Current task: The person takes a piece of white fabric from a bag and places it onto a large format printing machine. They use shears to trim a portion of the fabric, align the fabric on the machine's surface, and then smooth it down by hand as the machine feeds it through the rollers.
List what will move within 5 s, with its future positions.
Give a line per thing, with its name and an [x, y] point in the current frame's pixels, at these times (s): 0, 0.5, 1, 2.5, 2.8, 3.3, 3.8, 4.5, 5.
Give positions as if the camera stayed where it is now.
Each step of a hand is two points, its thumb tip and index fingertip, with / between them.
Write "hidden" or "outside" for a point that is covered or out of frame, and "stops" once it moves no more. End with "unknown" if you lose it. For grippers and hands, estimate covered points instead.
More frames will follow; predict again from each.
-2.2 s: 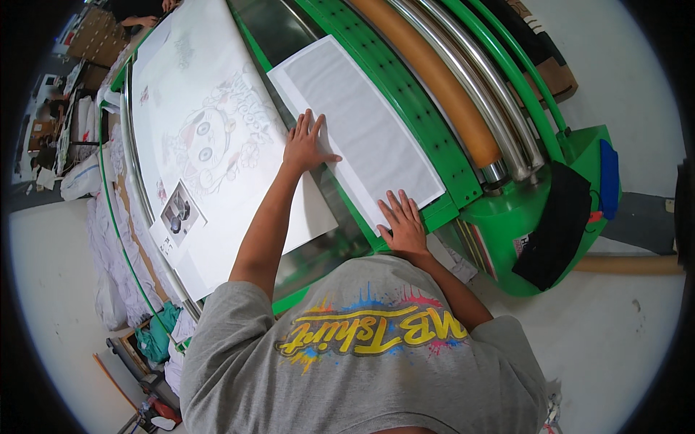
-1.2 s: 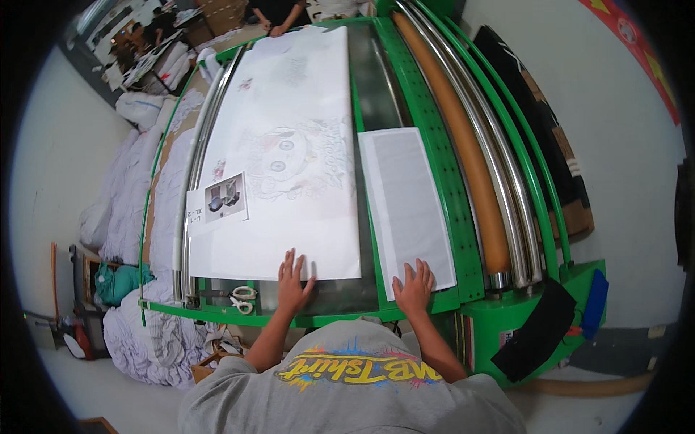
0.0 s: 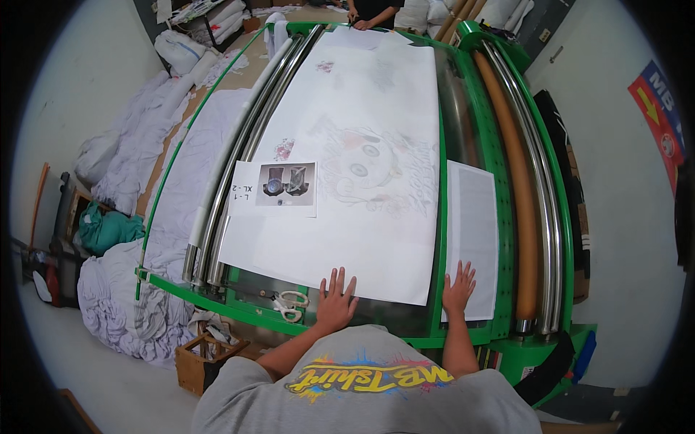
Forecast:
right hand: [447, 276]/[462, 261] [452, 269]/[464, 259] [450, 266]/[462, 259] [444, 299]/[458, 291] stops

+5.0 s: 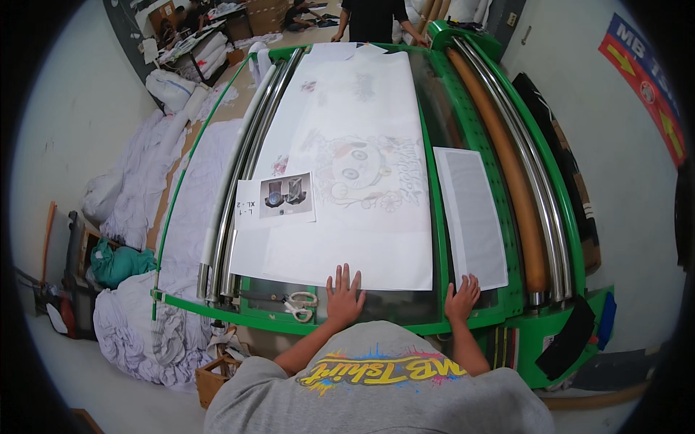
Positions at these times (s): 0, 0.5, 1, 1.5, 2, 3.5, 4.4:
white fabric panel on transfer paper: [471, 215] [472, 215] [471, 214] [471, 214] hidden [483, 215] [489, 218]

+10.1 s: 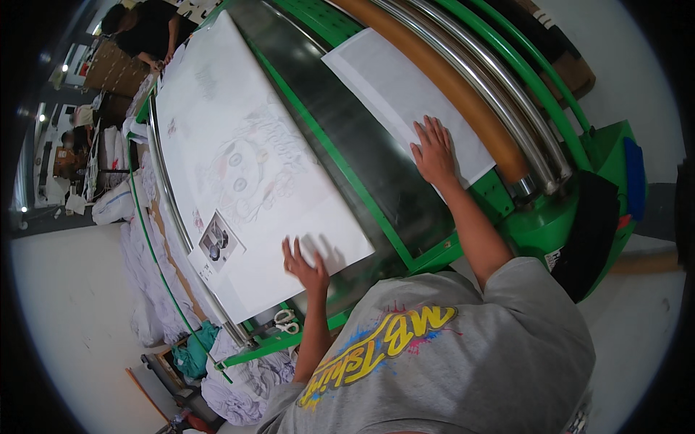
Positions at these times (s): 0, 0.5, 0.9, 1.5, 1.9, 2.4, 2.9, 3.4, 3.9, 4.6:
left hand: [318, 252]/[299, 238] [362, 98]/[350, 79] [369, 96]/[358, 76] [369, 96]/[359, 75] [368, 95]/[361, 75] [368, 95]/[359, 73] [385, 60]/[369, 43] [394, 57]/[374, 39] [393, 55]/[374, 36] [394, 53]/[376, 34]
right hand: [414, 146]/[417, 124] [430, 198]/[439, 177] [432, 199]/[441, 179] [432, 198]/[442, 178] [433, 197]/[444, 176] [433, 197]/[445, 175] [402, 125]/[412, 103] [393, 120]/[405, 94] [398, 126]/[407, 105] [420, 153]/[426, 127]

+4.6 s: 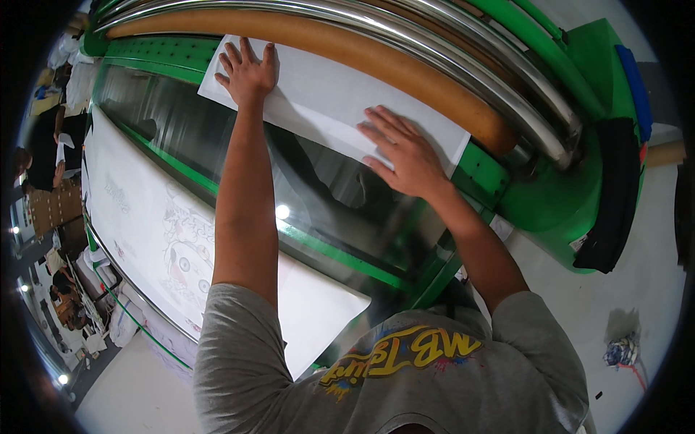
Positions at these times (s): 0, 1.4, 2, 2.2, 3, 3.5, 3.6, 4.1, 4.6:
left hand: [271, 45]/[239, 35] [257, 53]/[224, 51] [258, 51]/[226, 48] stops
right hand: [365, 163]/[357, 125] [380, 168]/[380, 124] [341, 136]/[331, 100] [329, 136]/[317, 96] [293, 112]/[287, 74] unknown

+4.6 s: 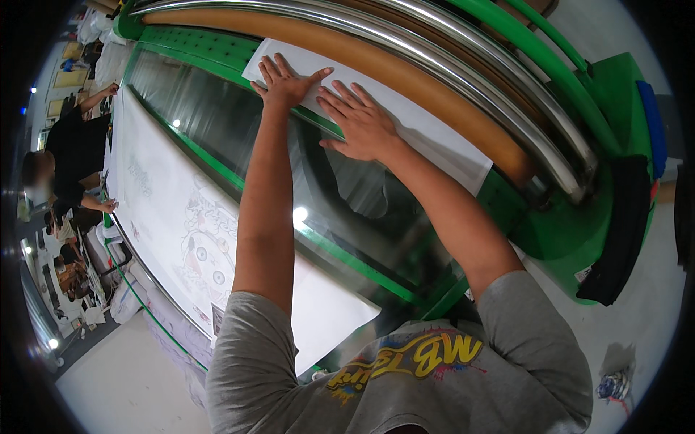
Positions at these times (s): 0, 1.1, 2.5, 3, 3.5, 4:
right hand: [322, 140]/[322, 97] [408, 169]/[427, 131] [380, 166]/[397, 125] [347, 140]/[361, 98] unknown

